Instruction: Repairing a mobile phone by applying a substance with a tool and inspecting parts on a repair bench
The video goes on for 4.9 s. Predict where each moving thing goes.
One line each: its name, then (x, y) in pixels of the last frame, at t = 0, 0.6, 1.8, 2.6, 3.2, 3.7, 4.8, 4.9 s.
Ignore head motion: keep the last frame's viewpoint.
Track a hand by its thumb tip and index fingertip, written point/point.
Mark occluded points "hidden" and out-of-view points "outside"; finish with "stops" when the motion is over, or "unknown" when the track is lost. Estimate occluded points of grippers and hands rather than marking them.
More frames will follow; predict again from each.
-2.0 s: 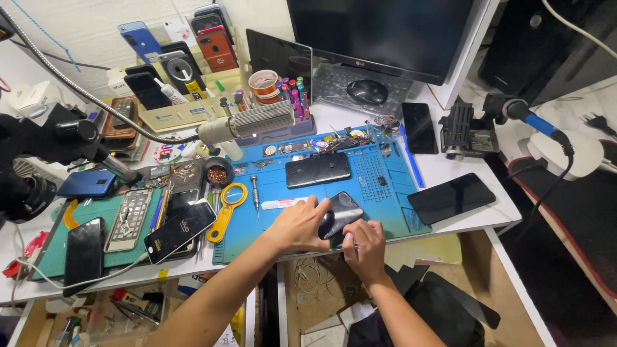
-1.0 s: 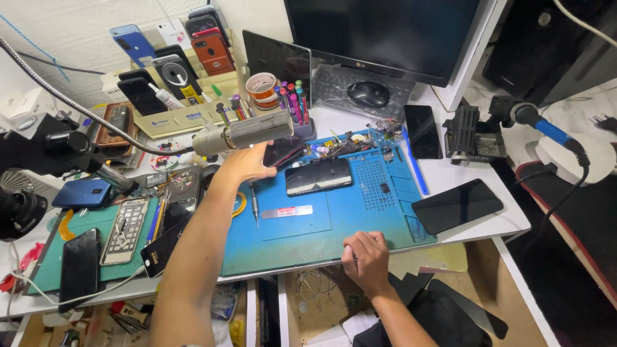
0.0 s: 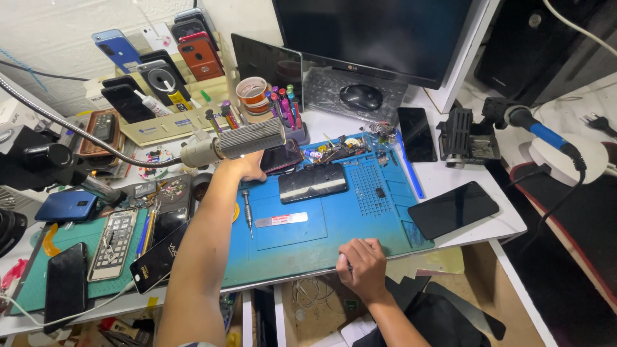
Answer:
red Samsung phone: (279, 158) (280, 169) (336, 237) (327, 244) (328, 239) (328, 252) (328, 249) (330, 247)
left hand: (265, 179)/(262, 157) (265, 198)/(278, 148) (322, 276)/(321, 248) (314, 278)/(323, 253) (315, 279)/(313, 253) (329, 303)/(322, 269) stops
right hand: (345, 254)/(342, 257) (346, 253)/(343, 255) (342, 233)/(351, 225) (339, 252)/(331, 225) (328, 260)/(341, 215) (333, 257)/(321, 235) stops

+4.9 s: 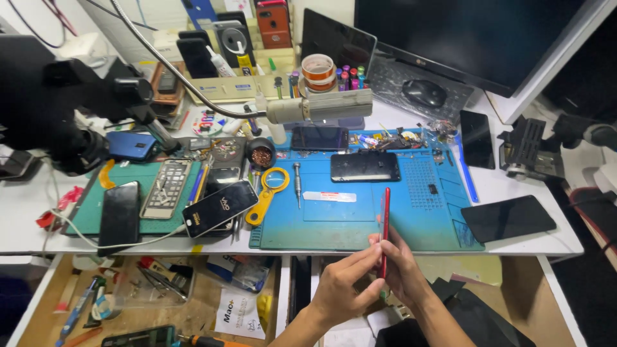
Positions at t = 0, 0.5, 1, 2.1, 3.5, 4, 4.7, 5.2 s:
small translucent dropper bottle: (277, 133) (277, 133) (277, 133) (277, 133) hidden (327, 179) (347, 239) (350, 254)
left hand: (381, 280)/(381, 250) (285, 138)/(293, 142) (195, 16)/outside (172, 36)/outside (285, 118)/(279, 139) (326, 192)/(331, 184) (352, 248)/(352, 227) (361, 259)/(363, 231)
right hand: (383, 242)/(374, 221) (391, 237)/(379, 214) (388, 237)/(378, 214) (385, 234)/(376, 214) (387, 235)/(380, 213) (382, 236)/(376, 213) (392, 238)/(395, 211) (376, 250)/(389, 211)

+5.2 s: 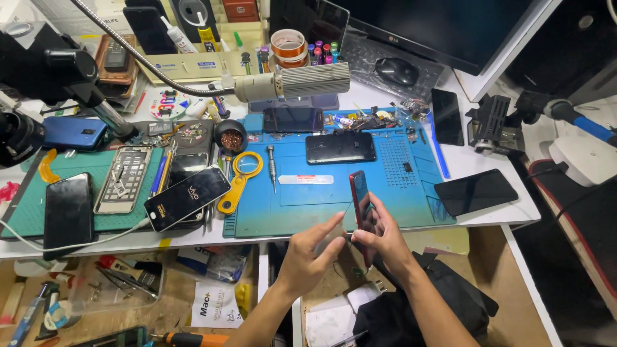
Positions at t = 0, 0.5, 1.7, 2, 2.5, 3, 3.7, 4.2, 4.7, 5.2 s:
red Samsung phone: (362, 217) (363, 217) (374, 204) (372, 204) (371, 206) (394, 201) (366, 210) (367, 211) (361, 208) (361, 236)
small translucent dropper bottle: (331, 237) (331, 237) (321, 240) (322, 239) (322, 240) (289, 205) (254, 112) stops
left hand: (342, 241)/(342, 213) (342, 240)/(343, 212) (331, 238)/(339, 218) (331, 235)/(339, 217) (332, 237)/(340, 216) (298, 209)/(297, 188) (258, 103)/(253, 120) (256, 91)/(234, 80) (351, 217)/(347, 200) (350, 236)/(358, 240)
right hand: (355, 231)/(366, 191) (355, 232)/(367, 190) (367, 234)/(389, 179) (368, 234)/(388, 179) (368, 236)/(387, 180) (392, 208)/(389, 185) (360, 221)/(369, 188) (361, 223)/(367, 188) (353, 219)/(368, 186) (359, 226)/(352, 221)

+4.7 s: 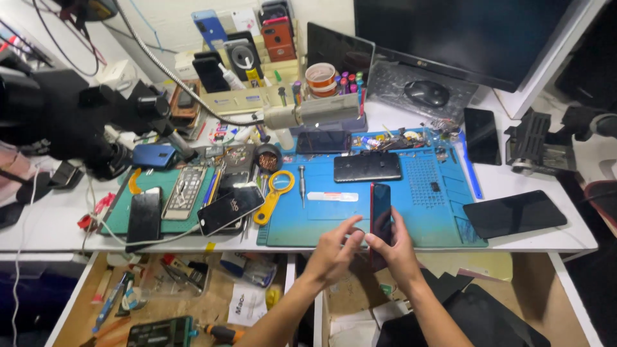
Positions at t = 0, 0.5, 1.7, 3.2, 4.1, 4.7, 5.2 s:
red Samsung phone: (380, 225) (377, 252) (360, 267) (360, 267) (395, 248) (389, 247) (378, 237)
left hand: (362, 232)/(364, 216) (363, 250)/(373, 255) (334, 232)/(337, 244) (332, 229)/(335, 246) (305, 223)/(296, 232) (376, 272)/(383, 242) (372, 270)/(368, 231)
right hand: (369, 234)/(390, 204) (376, 242)/(372, 238) (355, 253)/(354, 255) (355, 251)/(353, 252) (398, 232)/(384, 232) (396, 231)/(388, 239) (377, 238)/(387, 215)

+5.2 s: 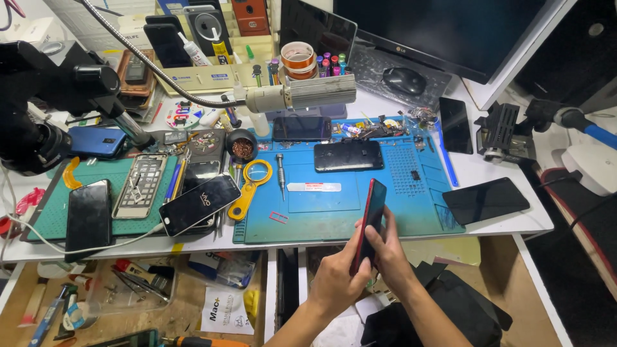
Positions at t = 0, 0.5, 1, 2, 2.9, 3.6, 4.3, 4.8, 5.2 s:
red Samsung phone: (368, 227) (380, 230) (390, 230) (383, 217) (388, 227) (378, 233) (369, 234) stops
flat metal pry blade: (314, 187) (314, 187) (314, 187) (314, 187) (325, 187) (341, 247) (345, 262) stops
replacement screen with copper-colored back: (486, 200) (486, 200) (486, 200) (486, 200) (486, 200) (486, 200) (486, 200) (483, 201) (499, 189)
left hand: (365, 261)/(360, 221) (390, 281)/(383, 253) (386, 280)/(392, 273) (368, 257)/(373, 238) (312, 189)/(309, 186) (353, 247)/(356, 245) (359, 258)/(357, 269) (362, 259)/(361, 268) (361, 257)/(361, 266)
right hand: (369, 228)/(373, 203) (389, 231)/(362, 204) (406, 230)/(359, 206) (399, 214)/(392, 211) (395, 214)/(397, 208) (382, 221)/(380, 209) (437, 200)/(445, 188) (487, 226)/(459, 188) (490, 208)/(479, 166)

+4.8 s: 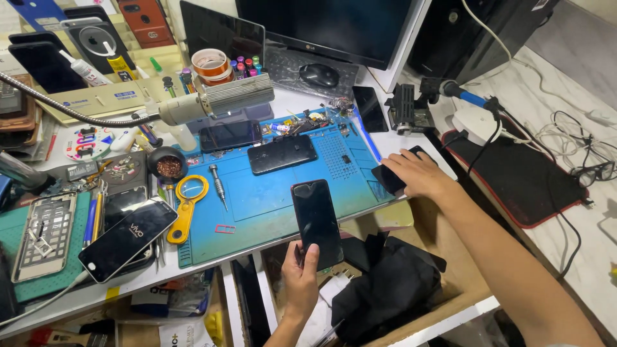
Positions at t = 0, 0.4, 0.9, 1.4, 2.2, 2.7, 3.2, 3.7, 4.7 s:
replacement screen with copper-colored back: (403, 170) (412, 157) (429, 153) (431, 155) (446, 159) (443, 162) (431, 162) (403, 162) (417, 172)
black phone body: hidden hidden (452, 114) (449, 118) (421, 114) (415, 117) (406, 114) hidden hidden
right hand: (410, 190)/(382, 163) (408, 174)/(393, 141) (448, 135)/(408, 130) (447, 137)/(407, 135) (463, 127)/(405, 153) (460, 129)/(400, 152) (445, 129)/(390, 148) (414, 131)/(373, 142) (392, 168)/(419, 166)

